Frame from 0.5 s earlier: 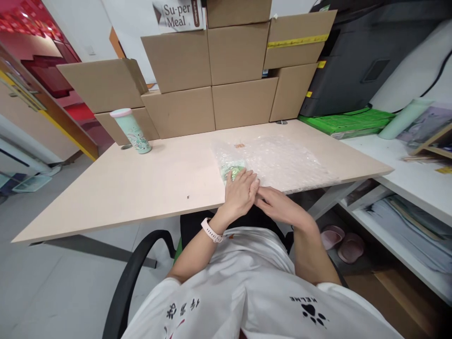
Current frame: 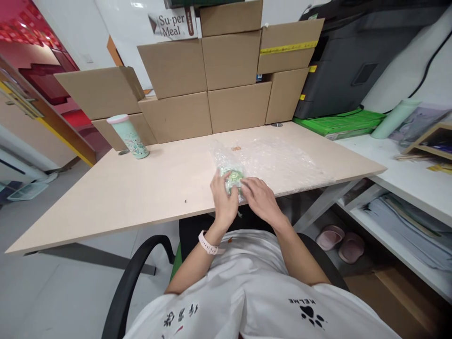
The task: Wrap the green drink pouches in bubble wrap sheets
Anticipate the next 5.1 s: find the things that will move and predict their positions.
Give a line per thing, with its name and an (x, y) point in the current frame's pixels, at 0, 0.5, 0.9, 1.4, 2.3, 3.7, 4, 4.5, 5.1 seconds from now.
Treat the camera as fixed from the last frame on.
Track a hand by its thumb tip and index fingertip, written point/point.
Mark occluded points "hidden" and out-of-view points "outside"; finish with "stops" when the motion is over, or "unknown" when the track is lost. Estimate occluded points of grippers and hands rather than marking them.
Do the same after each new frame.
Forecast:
green and white drink pouch: (234, 181) (229, 179) (240, 168) (240, 169) (246, 172) (235, 187) (233, 191) (235, 202) (238, 208)
clear bubble wrap sheet: (268, 166) (243, 164) (245, 159) (243, 158) (242, 165) (238, 180) (234, 183) (235, 191) (242, 208)
right hand: (233, 187)/(230, 176) (247, 172)/(241, 179) (251, 172)/(254, 184) (262, 175)/(254, 171) (250, 178)/(249, 191) (263, 192)/(270, 205) (269, 183)/(254, 198) (243, 201)/(239, 209) (247, 215)/(245, 212)

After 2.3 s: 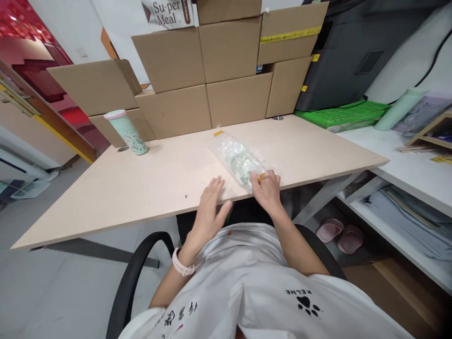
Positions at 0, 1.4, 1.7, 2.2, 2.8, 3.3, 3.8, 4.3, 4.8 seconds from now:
green and white drink pouch: (246, 168) (235, 183) (233, 187) (235, 198) (238, 203) (231, 182) (231, 185) (230, 177) (220, 174)
clear bubble wrap sheet: (242, 161) (238, 176) (234, 179) (235, 187) (242, 203) (234, 184) (232, 186) (231, 180) (225, 151)
left hand: (230, 201)/(227, 180) (228, 204)/(242, 197) (232, 208)/(237, 203) (239, 234)/(250, 223) (238, 212)/(237, 183) (227, 176)/(220, 155) (229, 178)/(226, 162) (222, 175)/(219, 170) (210, 172)/(206, 158)
right hand: (250, 174)/(250, 187) (263, 188)/(270, 200) (269, 179)/(254, 194) (243, 197)/(239, 205) (247, 210)/(245, 208) (224, 164)/(219, 153) (223, 167)/(216, 159) (244, 169)/(243, 176) (240, 154)/(228, 144)

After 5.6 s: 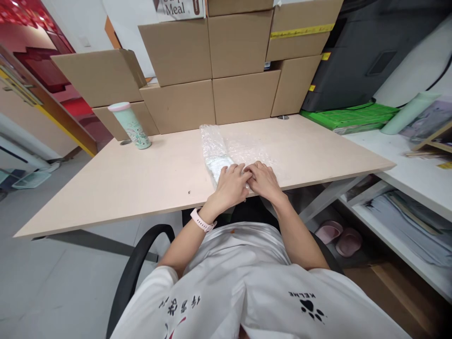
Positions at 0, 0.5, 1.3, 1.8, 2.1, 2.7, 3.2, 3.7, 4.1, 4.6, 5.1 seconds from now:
green and white drink pouch: (222, 169) (210, 170) (221, 164) (215, 178) (217, 178) (220, 175) (240, 171) (241, 175) (254, 164) (253, 162) (241, 172)
clear bubble wrap sheet: (232, 157) (245, 163) (259, 159) (260, 164) (266, 162) (269, 161) (274, 160) (271, 162) (257, 157) (251, 154) (246, 160)
left hand: (251, 185)/(253, 176) (199, 166)/(201, 159) (212, 178)/(207, 166) (219, 193)/(219, 183) (218, 196)/(213, 182) (212, 179)/(203, 163) (269, 194)/(264, 179) (226, 175)/(218, 165) (266, 185)/(260, 163) (271, 194)/(271, 177) (248, 205)/(252, 189)
right hand: (248, 174)/(243, 174) (268, 172)/(265, 172) (235, 165)/(223, 170) (242, 177)/(241, 181) (225, 193)/(224, 180) (217, 199)/(217, 180) (261, 178)/(252, 172) (233, 200)/(237, 173) (263, 171)/(259, 162) (269, 163)/(272, 154) (248, 183)/(250, 178)

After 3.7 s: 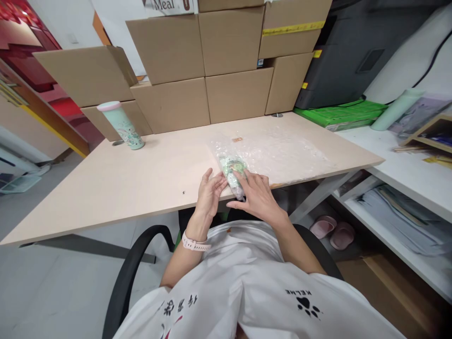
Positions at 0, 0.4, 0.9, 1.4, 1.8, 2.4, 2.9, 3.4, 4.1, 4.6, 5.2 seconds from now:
green and white drink pouch: (235, 174) (248, 163) (248, 161) (235, 170) (214, 180) (242, 162) (245, 165) (226, 186) (229, 204) (232, 204) (229, 164)
clear bubble wrap sheet: (265, 160) (250, 156) (245, 152) (240, 159) (224, 165) (235, 158) (238, 159) (230, 182) (223, 182) (232, 206) (232, 169)
left hand: (220, 174)/(213, 165) (259, 183)/(254, 161) (266, 192)/(266, 175) (243, 204)/(246, 187) (199, 209)/(197, 195) (257, 189)/(258, 168) (258, 184)/(261, 174) (215, 204)/(224, 205) (230, 235)/(239, 212) (207, 211)/(216, 175) (228, 162)/(230, 148)
right hand: (228, 199)/(232, 172) (257, 170)/(253, 160) (263, 161)/(266, 152) (243, 181)/(245, 176) (221, 195)/(222, 192) (255, 161)/(255, 165) (264, 172)/(261, 167) (252, 202)/(256, 213) (233, 206)/(225, 205) (239, 216)/(232, 212) (225, 163)/(219, 148)

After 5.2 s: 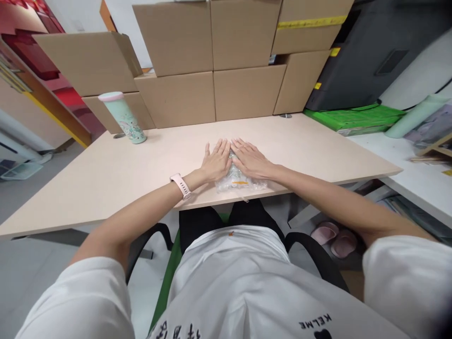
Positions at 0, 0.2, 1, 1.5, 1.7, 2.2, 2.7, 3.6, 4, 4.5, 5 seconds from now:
green and white drink pouch: (234, 165) (233, 166) (227, 155) (230, 159) (229, 159) (228, 157) (228, 139) (227, 163) (199, 154) (206, 160) (206, 149)
clear bubble wrap sheet: (237, 169) (236, 171) (230, 165) (233, 167) (232, 169) (229, 164) (228, 145) (235, 147) (225, 139) (235, 147) (234, 131)
left hand: (233, 163)/(236, 147) (232, 164)/(234, 147) (228, 163)/(228, 138) (229, 165)/(228, 145) (229, 166)/(228, 142) (209, 158)/(207, 144) (217, 157)/(213, 145) (219, 167)/(215, 158) (170, 154)/(168, 147) (220, 183)/(224, 178) (182, 162)/(187, 153)
right hand: (230, 163)/(224, 147) (230, 164)/(225, 147) (230, 168)/(224, 141) (231, 170)/(223, 154) (230, 168)/(222, 151) (250, 158)/(246, 156) (245, 135)/(244, 138) (242, 158)/(246, 167) (220, 160)/(214, 157) (240, 159)/(239, 165) unknown

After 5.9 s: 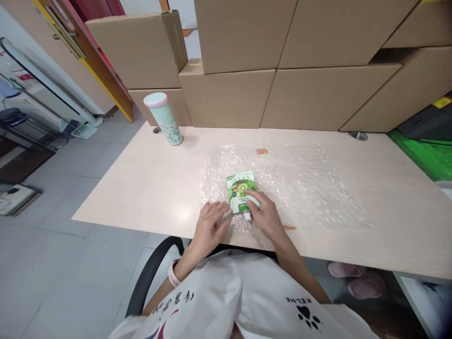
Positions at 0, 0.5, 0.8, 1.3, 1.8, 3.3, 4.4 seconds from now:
green and white drink pouch: (242, 192) (219, 204) (222, 202) (219, 201) (243, 192) (249, 192) (264, 190)
left hand: (227, 219)/(229, 207) (204, 210)/(197, 194) (201, 212)/(198, 197) (201, 213)/(197, 199) (252, 219)/(256, 199) (241, 204)/(236, 183) (250, 202)/(247, 183)
right hand: (247, 198)/(242, 192) (228, 212)/(220, 199) (234, 207)/(228, 193) (230, 209)/(225, 199) (243, 213)/(235, 198) (253, 200)/(245, 190) (266, 205)/(260, 192)

